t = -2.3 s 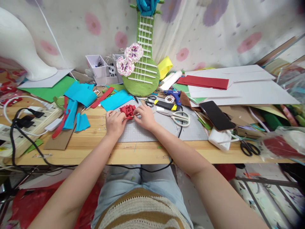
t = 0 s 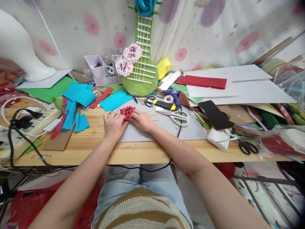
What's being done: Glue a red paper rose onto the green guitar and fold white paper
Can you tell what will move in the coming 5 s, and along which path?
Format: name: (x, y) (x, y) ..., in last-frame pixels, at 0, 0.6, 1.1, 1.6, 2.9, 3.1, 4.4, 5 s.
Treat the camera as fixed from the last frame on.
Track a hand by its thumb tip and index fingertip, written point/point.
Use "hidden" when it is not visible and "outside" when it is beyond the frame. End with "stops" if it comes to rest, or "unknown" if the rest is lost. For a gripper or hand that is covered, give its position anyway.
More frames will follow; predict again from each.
red paper rose: (127, 113) (127, 113) (128, 112) (128, 113) (127, 115) (128, 115) (129, 113) (108, 102)
thin wooden skewer: (142, 120) (143, 120) (144, 120) (144, 120) (144, 120) (145, 120) (148, 115) (172, 107)
left hand: (128, 120)/(126, 120) (128, 118)/(127, 119) (129, 118)/(127, 116) (129, 118)/(127, 118) (128, 119)/(124, 121) (127, 119)/(124, 123) (132, 122)/(129, 106) (116, 111)/(105, 94)
right hand: (129, 119)/(131, 120) (129, 118)/(130, 118) (131, 117)/(131, 117) (130, 118)/(131, 118) (130, 119)/(132, 119) (130, 121)/(130, 118) (132, 121)/(132, 116) (159, 106)/(160, 101)

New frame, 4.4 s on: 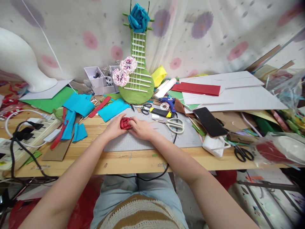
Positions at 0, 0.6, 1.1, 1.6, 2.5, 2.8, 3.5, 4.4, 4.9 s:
red paper rose: (125, 123) (106, 112) (101, 115) (96, 117) stops
green paper guitar with flowers: (137, 77) (137, 77) (137, 75) (139, 75) (147, 114) (150, 118) (150, 118) (149, 119) (151, 120)
thin wooden skewer: (144, 124) (168, 115) (171, 105) (172, 107) (177, 104) (175, 107) (173, 108) (174, 109) (186, 107)
left hand: (129, 131)/(126, 115) (113, 120)/(103, 105) unknown
right hand: (129, 130)/(129, 125) (155, 115)/(155, 109) (151, 94)/(155, 91) (154, 91)/(156, 88) (174, 108)/(172, 105) (174, 112)/(172, 109) (173, 112)/(172, 110) (173, 111)/(175, 113) (189, 109)/(187, 106)

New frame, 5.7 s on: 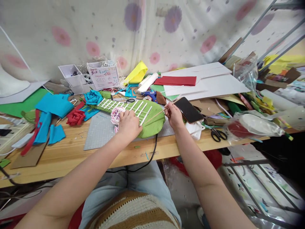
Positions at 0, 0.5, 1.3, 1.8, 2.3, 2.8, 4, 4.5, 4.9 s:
green paper guitar with flowers: (132, 113) (127, 112) (127, 113) (127, 113) (127, 113) (127, 113) (126, 116) (111, 127) (93, 130)
thin wooden skewer: (163, 110) (160, 111) (165, 108) (159, 112) (163, 110) (165, 111) (159, 105) (152, 115) (159, 111)
left hand: (140, 126)/(137, 126) (133, 128)/(131, 129) (133, 128)/(131, 129) (133, 128)/(130, 129) (132, 129)/(131, 129) (132, 129)/(130, 129) (105, 106)/(100, 108) (114, 99)/(107, 101) (116, 108)/(107, 95)
right hand: (169, 100)/(166, 107) (167, 101)/(163, 108) (170, 100)/(168, 107) (162, 106)/(160, 110) (168, 102)/(165, 108) (172, 101)/(169, 108) (151, 107)/(154, 103) (140, 126)/(141, 109) (160, 112)/(152, 111)

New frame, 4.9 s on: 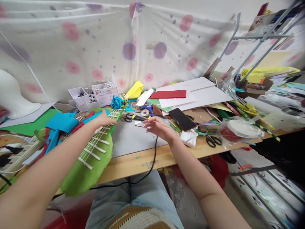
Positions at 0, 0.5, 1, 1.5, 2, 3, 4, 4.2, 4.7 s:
green paper guitar with flowers: (98, 143) (94, 146) (94, 143) (94, 144) (94, 143) (94, 142) (91, 138) stops
thin wooden skewer: (154, 123) (155, 122) (158, 121) (153, 123) (153, 123) (148, 126) (148, 123) stops
left hand: (118, 122)/(110, 111) (119, 136)/(117, 120) (117, 136)/(116, 119) (117, 137)/(116, 119) (117, 137)/(115, 118) (118, 135)/(114, 116) (129, 118)/(122, 104) stops
right hand: (155, 124)/(149, 123) (158, 117)/(153, 121) (161, 116)/(156, 121) (155, 121)/(150, 124) (154, 121)/(149, 124) (148, 126)/(144, 128) (150, 121)/(145, 123) (151, 120)/(146, 122) (154, 119)/(149, 122)

